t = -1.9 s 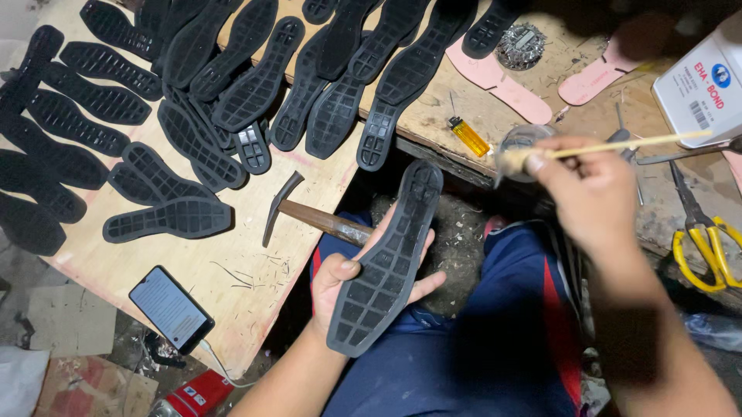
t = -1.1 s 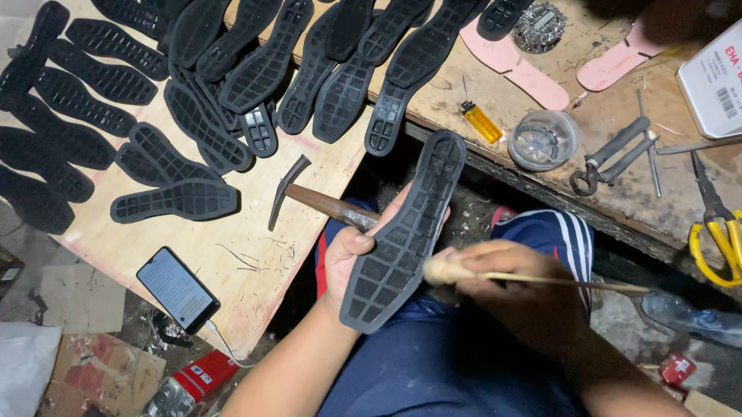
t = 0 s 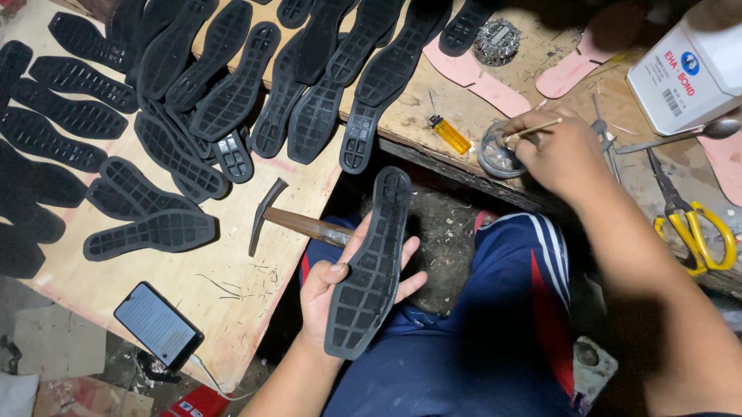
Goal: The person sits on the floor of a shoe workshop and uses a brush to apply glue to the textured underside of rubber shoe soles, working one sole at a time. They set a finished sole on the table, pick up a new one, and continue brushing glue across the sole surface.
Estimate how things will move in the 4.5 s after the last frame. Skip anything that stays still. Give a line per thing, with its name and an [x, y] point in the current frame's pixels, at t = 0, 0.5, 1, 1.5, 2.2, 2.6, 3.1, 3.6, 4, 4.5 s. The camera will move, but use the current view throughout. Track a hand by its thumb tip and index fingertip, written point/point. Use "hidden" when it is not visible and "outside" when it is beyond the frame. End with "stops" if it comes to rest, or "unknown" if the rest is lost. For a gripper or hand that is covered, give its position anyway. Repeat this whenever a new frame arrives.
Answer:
black rubber shoe sole: [373, 264] [377, 258] [382, 219] [382, 212] [404, 234] [414, 239] [402, 267] [401, 262] [390, 285] [408, 239]
wooden-handled glue brush: [531, 130] [528, 123] [494, 267] [465, 358] [461, 353] [454, 361] [531, 233] [461, 323] [505, 238] [446, 302]
left hand: [340, 271]/[381, 208] [340, 261]/[386, 203] [339, 236]/[389, 164] [349, 230]/[383, 157] [382, 231]/[405, 188] [352, 219]/[417, 190] [351, 249]/[409, 201] [369, 242]/[414, 208] [363, 268]/[418, 231] [355, 225]/[411, 199]
right hand: [512, 143]/[510, 132] [506, 138]/[509, 128] [452, 270]/[450, 252] [418, 326]/[409, 313] [412, 338]/[395, 325] [405, 321]/[399, 311] [473, 231]/[469, 216] [412, 278]/[408, 257] [444, 228]/[438, 216] [408, 287]/[398, 269]

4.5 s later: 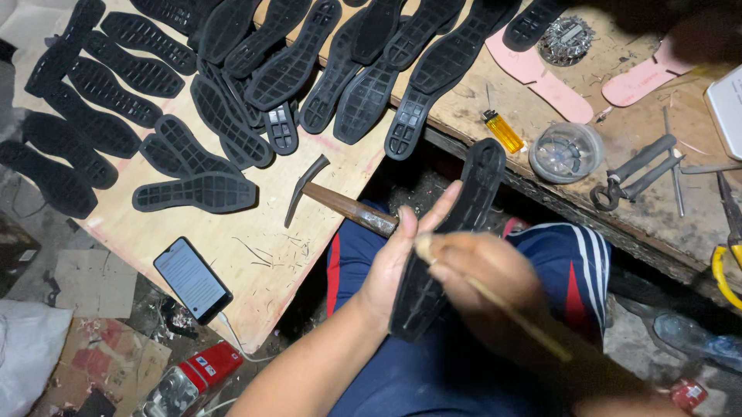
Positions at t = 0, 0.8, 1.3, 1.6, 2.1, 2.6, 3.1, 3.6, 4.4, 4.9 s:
black rubber shoe sole: [454, 229] [429, 217] [420, 263] [406, 266] [403, 285] [403, 274] [397, 270] [407, 254] [422, 212] [423, 196]
wooden-handled glue brush: [489, 297] [450, 364] [556, 222] [581, 229] [529, 274] [581, 237] [547, 269] [515, 259] [535, 301] [493, 325]
left hand: [404, 207]/[461, 190] [397, 197]/[436, 161] [396, 239]/[454, 202] [377, 249]/[441, 212] [387, 270]/[445, 228] [370, 261]/[432, 220] [367, 256]/[428, 214] [364, 249]/[438, 196] [380, 215]/[440, 157] [386, 195]/[426, 137]
right hand: [450, 277]/[444, 257] [404, 304]/[396, 292] [495, 226]/[483, 215] [507, 225]/[501, 211] [484, 238]/[484, 223] [519, 217]/[518, 200] [496, 242]/[495, 231] [476, 251]/[473, 234] [468, 289]/[467, 274] [441, 307]/[436, 295]

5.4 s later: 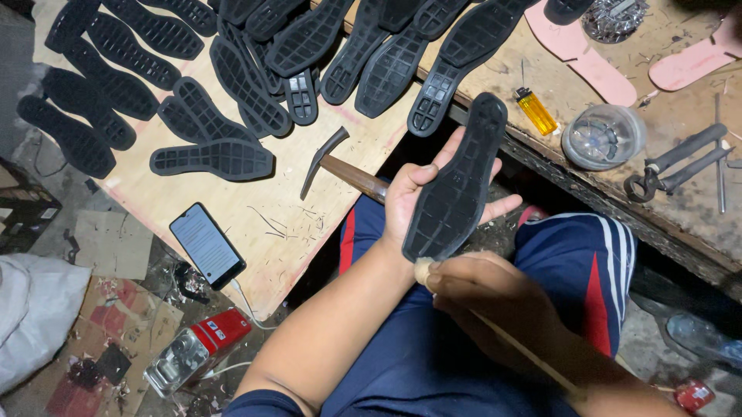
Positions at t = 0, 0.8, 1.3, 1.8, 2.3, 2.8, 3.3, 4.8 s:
black rubber shoe sole: [458, 182] [462, 201] [452, 225] [436, 236] [333, 193] [295, 170] outside outside
wooden-handled glue brush: [496, 329] [490, 327] [596, 224] [711, 162] [590, 239] [575, 236] [586, 232] [585, 225]
left hand: [431, 171]/[468, 128] [411, 168]/[474, 139] [410, 184]/[484, 167] [379, 195]/[469, 189] [275, 201]/[328, 180] [260, 200]/[258, 166] outside [589, 174]/[596, 82]
right hand: [448, 306]/[438, 289] [460, 278]/[455, 265] [513, 210]/[509, 194] [648, 164]/[640, 151] [567, 240]/[549, 236] [546, 242]/[531, 237] [557, 233]/[537, 230] [556, 235]/[539, 227]

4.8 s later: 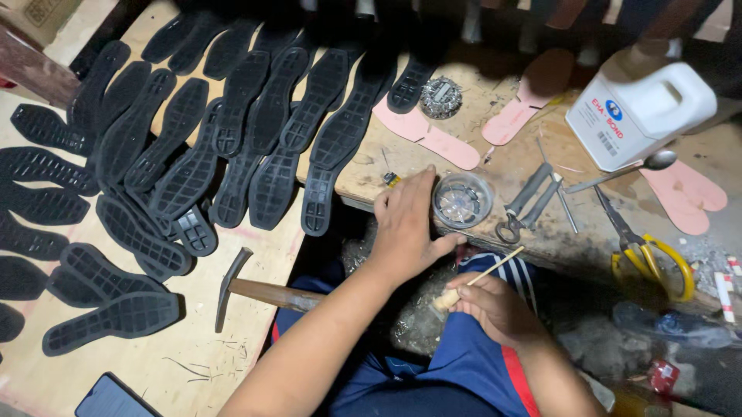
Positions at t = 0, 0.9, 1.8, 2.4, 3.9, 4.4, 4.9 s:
wooden-handled glue brush: [478, 278] [478, 281] [574, 228] [566, 222] stops
white plastic glue jug: [635, 114] [635, 114] [635, 114] [635, 114] [391, 375] [380, 365] [384, 356]
small white screw cap: [653, 49] [653, 49] [653, 49] [653, 49] [348, 386] [337, 369] [344, 362]
left hand: [456, 240]/[427, 170] [470, 242]/[455, 178] [470, 258]/[451, 200] [328, 380]/[329, 375] outside/[384, 381] outside/[354, 365] [358, 414]/[358, 367]
right hand: [464, 289]/[449, 285] [466, 292]/[453, 288] [541, 244]/[553, 226] [594, 210]/[627, 196] outside/[437, 356] outside/[432, 352] outside/[429, 346]

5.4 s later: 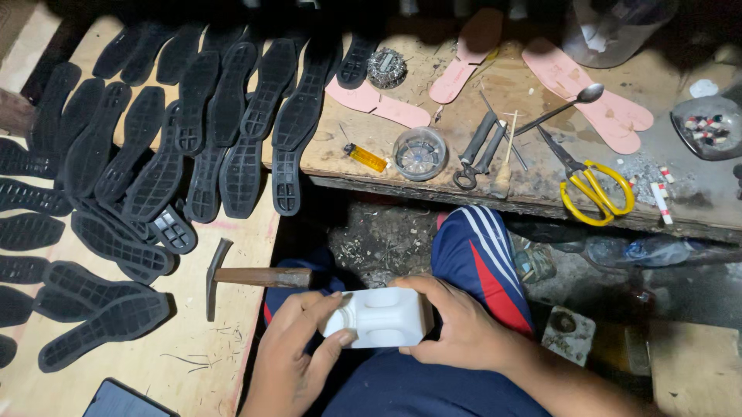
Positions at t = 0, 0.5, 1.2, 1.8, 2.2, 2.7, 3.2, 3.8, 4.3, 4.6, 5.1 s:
white plastic glue jug: [380, 317] [384, 304] [497, 125] [496, 116] [494, 114] [492, 110] [493, 109] [495, 109] [481, 125] [454, 181] [424, 265]
small white screw cap: [333, 323] [299, 324] [319, 321] [318, 321] [318, 321] [319, 320] [318, 320] [318, 320] [339, 297] [366, 240] [369, 252]
left hand: [346, 335]/[336, 295] [315, 326]/[301, 295] [306, 313]/[320, 309] [303, 313]/[319, 308] unknown
right hand: [408, 352]/[398, 280] [413, 334]/[408, 266] [507, 163]/[506, 104] [495, 154]/[474, 106] [492, 152]/[468, 109] [492, 151]/[463, 108] [493, 150]/[465, 109] [493, 156]/[467, 113] [492, 162]/[487, 102] [471, 225]/[482, 152] [447, 308]/[441, 239]

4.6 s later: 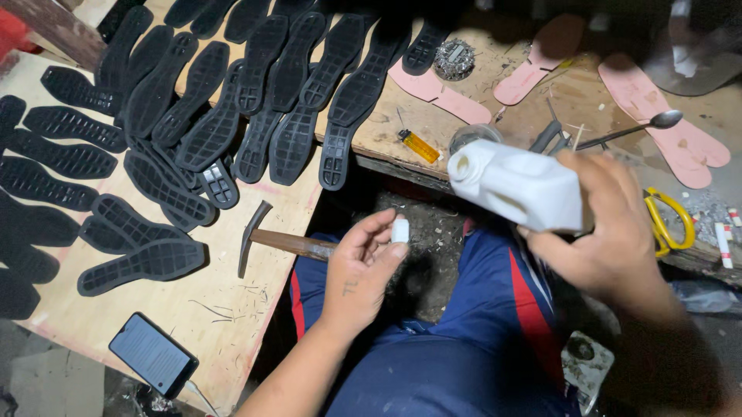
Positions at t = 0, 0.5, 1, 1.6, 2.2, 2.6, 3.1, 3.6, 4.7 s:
wooden-handled glue brush: [576, 139] [576, 139] [576, 139] [576, 139] [576, 139] [576, 139] [576, 139] [576, 139] [439, 271]
white plastic glue jug: [519, 185] [475, 264] [456, 291] [452, 310] [449, 308] [443, 306] [633, 73] [637, 63] [637, 63]
small white screw cap: [400, 231] [414, 242] [388, 274] [364, 308] [382, 308] [380, 307] [604, 33] hidden hidden
left hand: [400, 252]/[394, 221] [418, 260]/[419, 233] [390, 289]/[388, 257] [372, 324]/[371, 296] [382, 327]/[387, 292] [388, 327]/[385, 285] [362, 309]/[357, 283] [349, 292]/[351, 281] [429, 295]/[430, 268]
right hand: [533, 233]/[566, 160] [492, 311]/[504, 241] [483, 339]/[500, 257] [491, 359]/[487, 264] [486, 351]/[478, 258] [478, 346]/[471, 259] [613, 109]/[700, 56] [640, 95]/[688, 66] [436, 297]/[439, 273]

